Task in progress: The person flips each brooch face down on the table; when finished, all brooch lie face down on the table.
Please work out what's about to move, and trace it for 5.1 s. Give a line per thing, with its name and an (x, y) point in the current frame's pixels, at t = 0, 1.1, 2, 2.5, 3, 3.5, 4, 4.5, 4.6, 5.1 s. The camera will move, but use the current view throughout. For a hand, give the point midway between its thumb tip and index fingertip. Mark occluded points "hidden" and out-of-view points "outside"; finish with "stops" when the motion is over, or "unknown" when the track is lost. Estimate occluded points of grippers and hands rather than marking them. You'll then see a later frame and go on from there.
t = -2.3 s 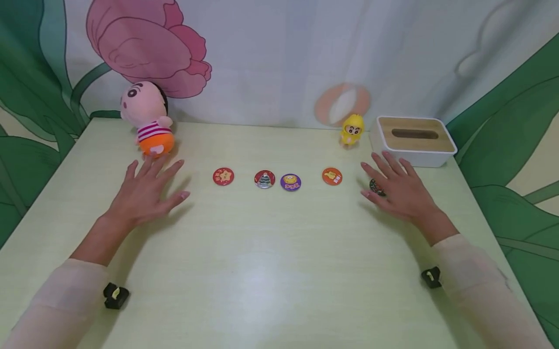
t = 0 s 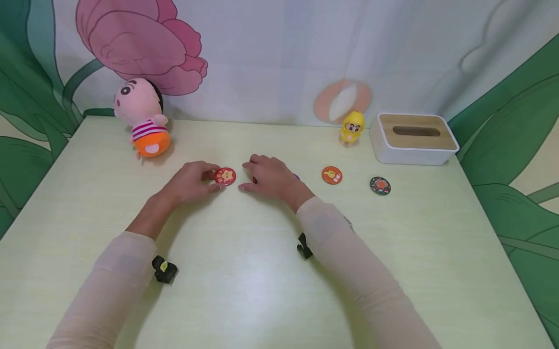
left hand: (227, 178) (232, 180) (228, 177) (231, 177) (229, 177) (230, 180) (228, 180) (233, 175) (239, 178) (257, 179)
right hand: (246, 178) (240, 179) (243, 176) (244, 178) (240, 184) (240, 181) (240, 179) (248, 173) (252, 174) (271, 178)

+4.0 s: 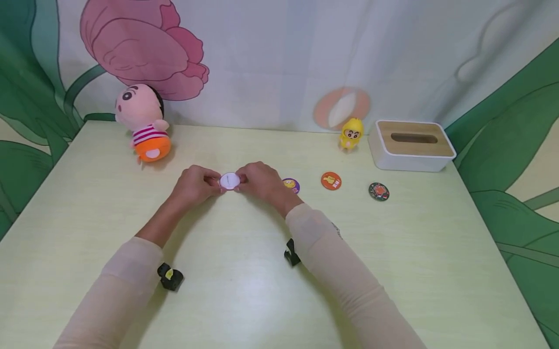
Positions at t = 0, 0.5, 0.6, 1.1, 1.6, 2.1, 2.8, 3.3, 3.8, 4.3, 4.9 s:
red brooch with Christmas tree: hidden hidden (258, 186) (262, 185) (264, 184) (264, 183) stops
left hand: (228, 184) (233, 180) (239, 182) (257, 184) (261, 185) (260, 186) (256, 183) (257, 178) (259, 178) (259, 183) (259, 185)
right hand: (240, 184) (248, 178) (252, 179) (271, 183) (269, 185) (269, 186) (271, 181) (271, 177) (273, 180) (268, 183) (268, 183)

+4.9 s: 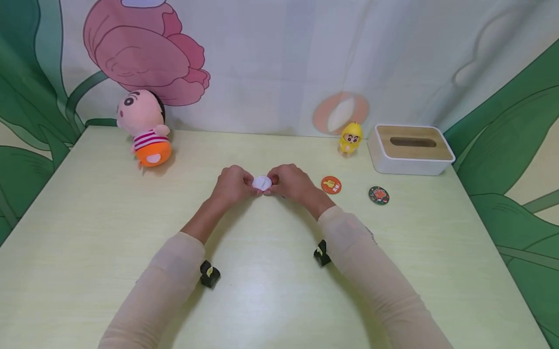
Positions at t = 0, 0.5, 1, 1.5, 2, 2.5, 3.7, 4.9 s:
purple brooch with yellow picture: (287, 193) (287, 193) (287, 193) (290, 190) (291, 192) (291, 191) stops
left hand: (259, 189) (259, 186) (270, 187) (285, 192) (287, 193) (286, 193) (289, 186) (288, 194)
right hand: (268, 187) (269, 183) (284, 179) (296, 188) stops

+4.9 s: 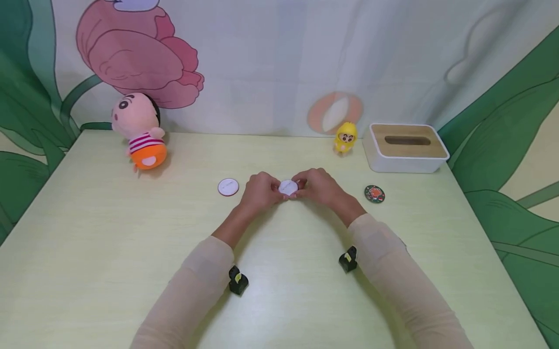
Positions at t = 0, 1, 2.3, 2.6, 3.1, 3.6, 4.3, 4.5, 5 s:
left hand: (284, 194) (297, 193) (319, 184) (319, 186) (316, 187) (320, 185) (322, 190) (320, 191) (317, 191)
right hand: (291, 189) (310, 189) (327, 186) (327, 186) (328, 186) (330, 185) (329, 189) (326, 193) (322, 187)

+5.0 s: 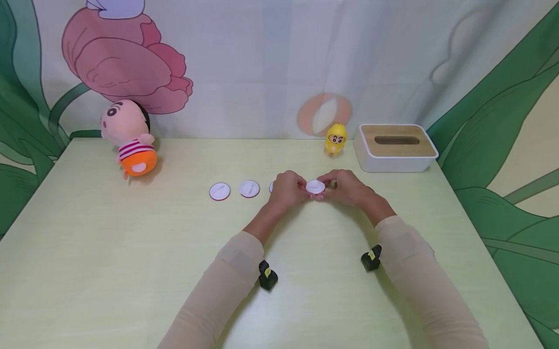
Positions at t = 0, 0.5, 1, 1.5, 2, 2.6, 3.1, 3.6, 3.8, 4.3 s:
orange brooch with yellow picture: (315, 187) (309, 186) (301, 186) stops
left hand: (309, 192) (303, 191) (296, 189) (326, 193) (348, 196) (353, 200) (352, 197) (351, 195) (353, 190) (352, 197)
right hand: (314, 189) (310, 187) (305, 187) (340, 182) (364, 189) (361, 193) (360, 196) (363, 194) (364, 193) (357, 197)

